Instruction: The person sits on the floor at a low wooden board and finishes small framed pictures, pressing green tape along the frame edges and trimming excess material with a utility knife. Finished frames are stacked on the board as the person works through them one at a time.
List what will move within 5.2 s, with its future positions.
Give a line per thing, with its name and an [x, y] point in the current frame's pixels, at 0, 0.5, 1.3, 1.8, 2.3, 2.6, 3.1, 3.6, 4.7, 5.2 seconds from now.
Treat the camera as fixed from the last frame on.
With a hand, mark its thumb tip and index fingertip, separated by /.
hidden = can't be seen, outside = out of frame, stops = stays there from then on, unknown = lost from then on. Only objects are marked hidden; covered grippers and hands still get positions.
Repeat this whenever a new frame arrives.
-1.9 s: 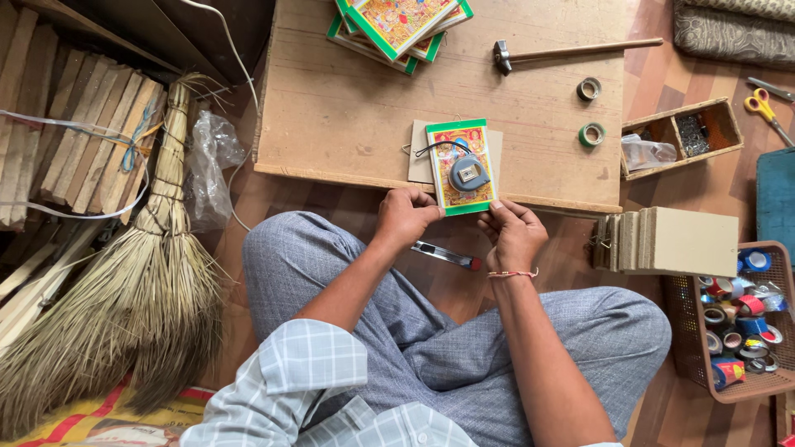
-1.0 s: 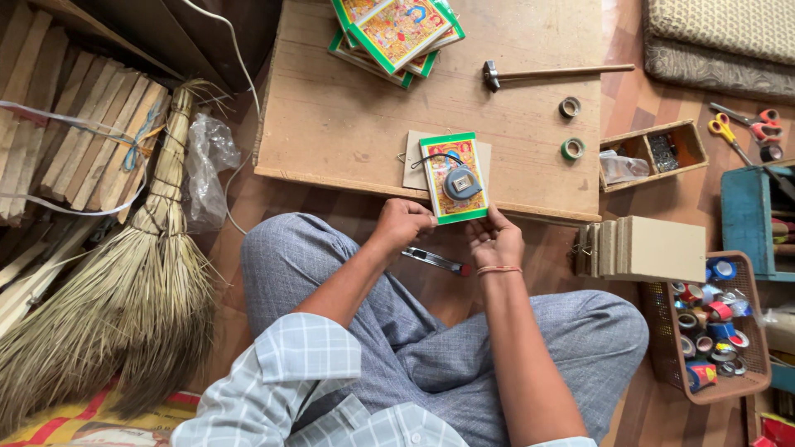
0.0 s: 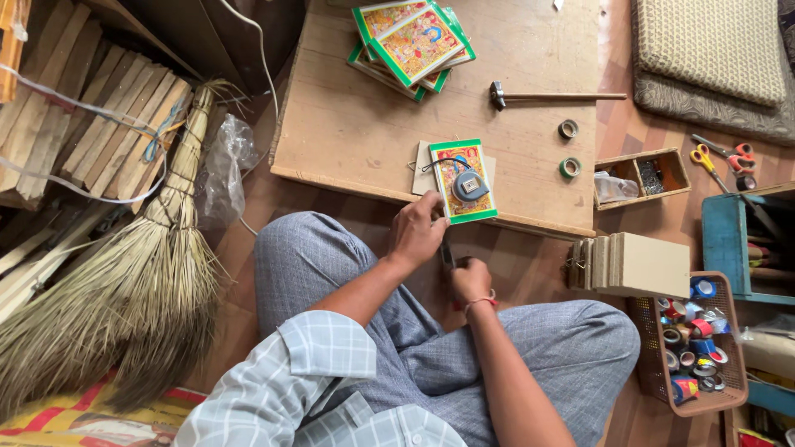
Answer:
green-edged framed picture: [463, 181] [462, 181] [463, 181] [464, 181] [462, 179] [462, 180] [458, 177] [477, 160] [624, 371] [624, 371]
grey tape measure: [470, 186] [470, 186] [470, 186] [470, 186] [470, 186] [470, 186] [473, 182] [534, 197] stops
utility knife with red end: [447, 257] [477, 286] [458, 253] [444, 262] [448, 280] stops
small green tape roll: hidden hidden hidden hidden hidden hidden [441, 237] [434, 214] [434, 229] [436, 230]
left hand: [447, 218]/[444, 203] [446, 220]/[446, 200] [439, 220]/[447, 199] [439, 218]/[447, 199] [436, 219]/[448, 202] [435, 218]/[447, 202] [460, 217]/[457, 227] [447, 196]/[449, 205] [444, 213]/[445, 214] [446, 211]/[445, 213]
right hand: [450, 264]/[449, 264] [489, 269]/[466, 287] [460, 270]/[462, 239] [448, 279]/[446, 255] [451, 218]/[480, 204] [446, 222]/[477, 206] [460, 191]/[480, 173] [503, 172]/[496, 175] [628, 279]/[678, 271] [618, 263]/[699, 251]

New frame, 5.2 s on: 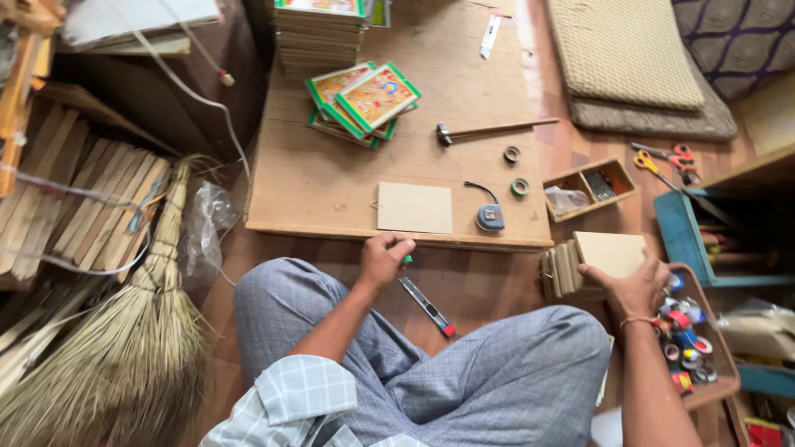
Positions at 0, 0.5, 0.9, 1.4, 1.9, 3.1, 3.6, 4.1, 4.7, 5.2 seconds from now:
small green tape roll: [405, 260] [415, 275] [396, 268] [389, 265] [379, 267] hidden hidden hidden hidden hidden
beige backing board with hook: [611, 256] [423, 217] [406, 213] [419, 220] [438, 223] [416, 187] stops
colourful deity picture print: hidden outside outside outside outside [425, 216] [420, 213] stops
left hand: [411, 240]/[412, 243] [424, 249]/[429, 254] [405, 244]/[401, 248] [401, 237]/[401, 247] [392, 248]/[390, 251] [392, 226]/[381, 215] [408, 232]/[404, 211] stops
right hand: [579, 266]/[648, 244] [412, 242]/[447, 239] [421, 281]/[425, 272] [633, 432]/outside [603, 438]/outside [452, 229]/[436, 213] [447, 233]/[427, 213] [449, 216]/[454, 208] [439, 209]/[442, 205] [440, 209]/[444, 205]

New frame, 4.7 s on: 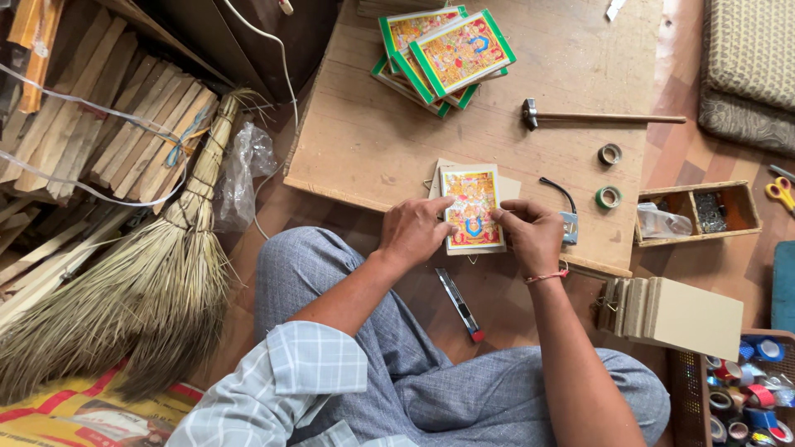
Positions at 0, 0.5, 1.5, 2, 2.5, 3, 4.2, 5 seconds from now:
grey tape measure: [568, 227] [568, 227] [568, 227] [568, 227] [568, 227] [568, 227] [479, 203] [478, 204]
left hand: [454, 229]/[453, 201] [454, 228]/[454, 199] [454, 228]/[452, 198] [454, 227]/[454, 197] [456, 227]/[454, 197] [455, 229]/[454, 198] [452, 225]/[453, 196] [460, 290]/[473, 243]
right hand: [497, 210]/[501, 206] [497, 210]/[503, 205] [496, 210]/[501, 206] [497, 208]/[502, 204] [498, 210]/[502, 205] [498, 211]/[503, 206] [475, 222]/[483, 183] [479, 281]/[474, 268]

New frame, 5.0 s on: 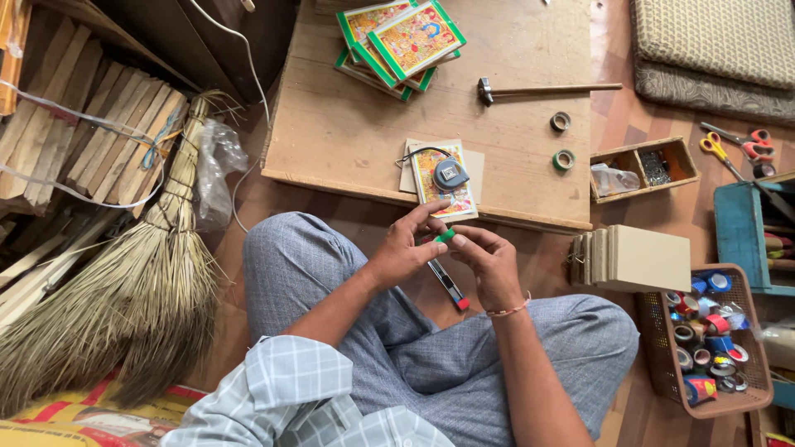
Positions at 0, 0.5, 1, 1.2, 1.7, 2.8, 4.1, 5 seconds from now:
small green tape roll: [445, 236] [443, 234] [419, 223] [418, 223] hidden hidden hidden hidden
left hand: [442, 248]/[449, 203] [445, 244]/[428, 246] [431, 221]/[405, 229] [429, 222]/[416, 219] [427, 221]/[418, 220] [426, 221]/[418, 220] [431, 217]/[431, 221] [433, 216]/[428, 215]
right hand: [458, 239]/[453, 229] [455, 232]/[459, 230] [479, 214]/[481, 212] [478, 213]/[480, 212] [477, 213]/[479, 213] [478, 213]/[481, 211] [481, 204]/[481, 202] [456, 260]/[461, 259]

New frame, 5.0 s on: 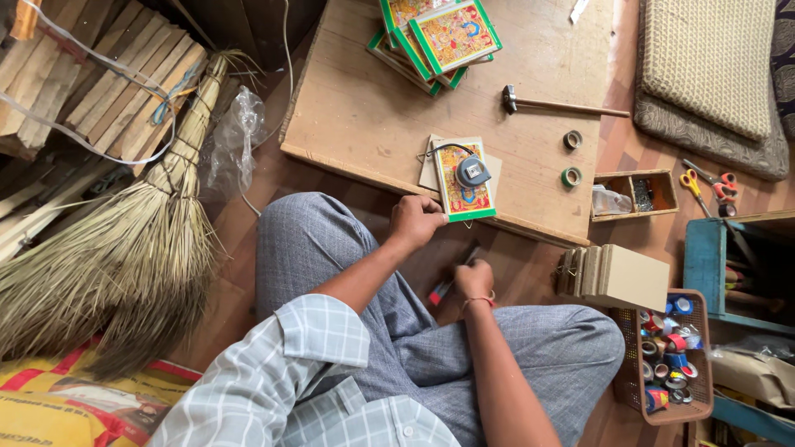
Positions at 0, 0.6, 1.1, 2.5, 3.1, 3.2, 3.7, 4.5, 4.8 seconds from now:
grey tape measure: [472, 173] [472, 173] [472, 173] [496, 172] [533, 188] stops
utility knife with red end: [455, 274] [455, 243] [447, 246] [432, 293] stops
small green tape roll: hidden hidden hidden [442, 227] [425, 206] [408, 203] [433, 229] [455, 234] [437, 225]
colourful deity picture print: [465, 180] [465, 179] [464, 179] [460, 176] [498, 211] [495, 197] [461, 184] stops
left hand: [448, 216]/[441, 214] [444, 214]/[444, 210] [439, 212]/[443, 207] [460, 215]/[454, 221] [434, 183]/[439, 196] [413, 171]/[417, 186] [443, 212]/[439, 212] [460, 240]/[445, 214] [449, 225]/[427, 228]
right hand: [457, 260]/[461, 259] [453, 254]/[453, 218] [447, 260]/[445, 227] [478, 176]/[506, 168] [527, 208]/[517, 206] [521, 207]/[511, 200] [474, 219]/[467, 219] [466, 235]/[464, 233] [487, 223]/[491, 224]

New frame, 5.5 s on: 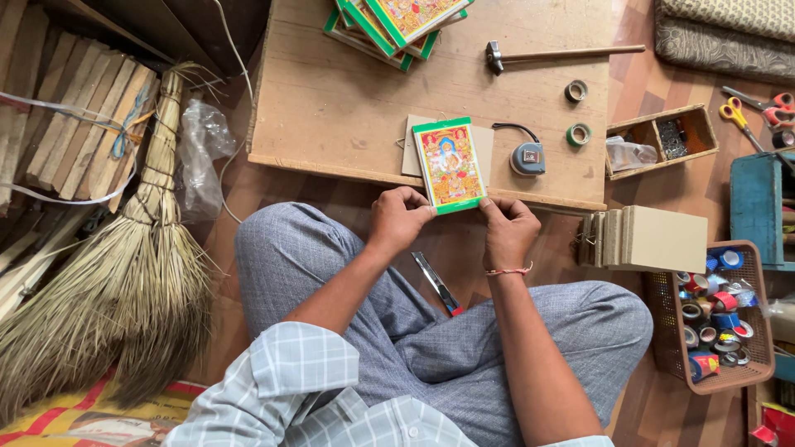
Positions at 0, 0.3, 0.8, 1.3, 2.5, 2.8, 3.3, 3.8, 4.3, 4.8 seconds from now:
right hand: [486, 200]/[487, 201] [485, 200]/[488, 200] [484, 199]/[486, 199] [484, 199]/[493, 197] [486, 198]/[495, 194] [486, 199]/[496, 195] [486, 198]/[493, 195] [483, 199]/[490, 190] [465, 195]/[477, 190] [457, 195]/[457, 151]

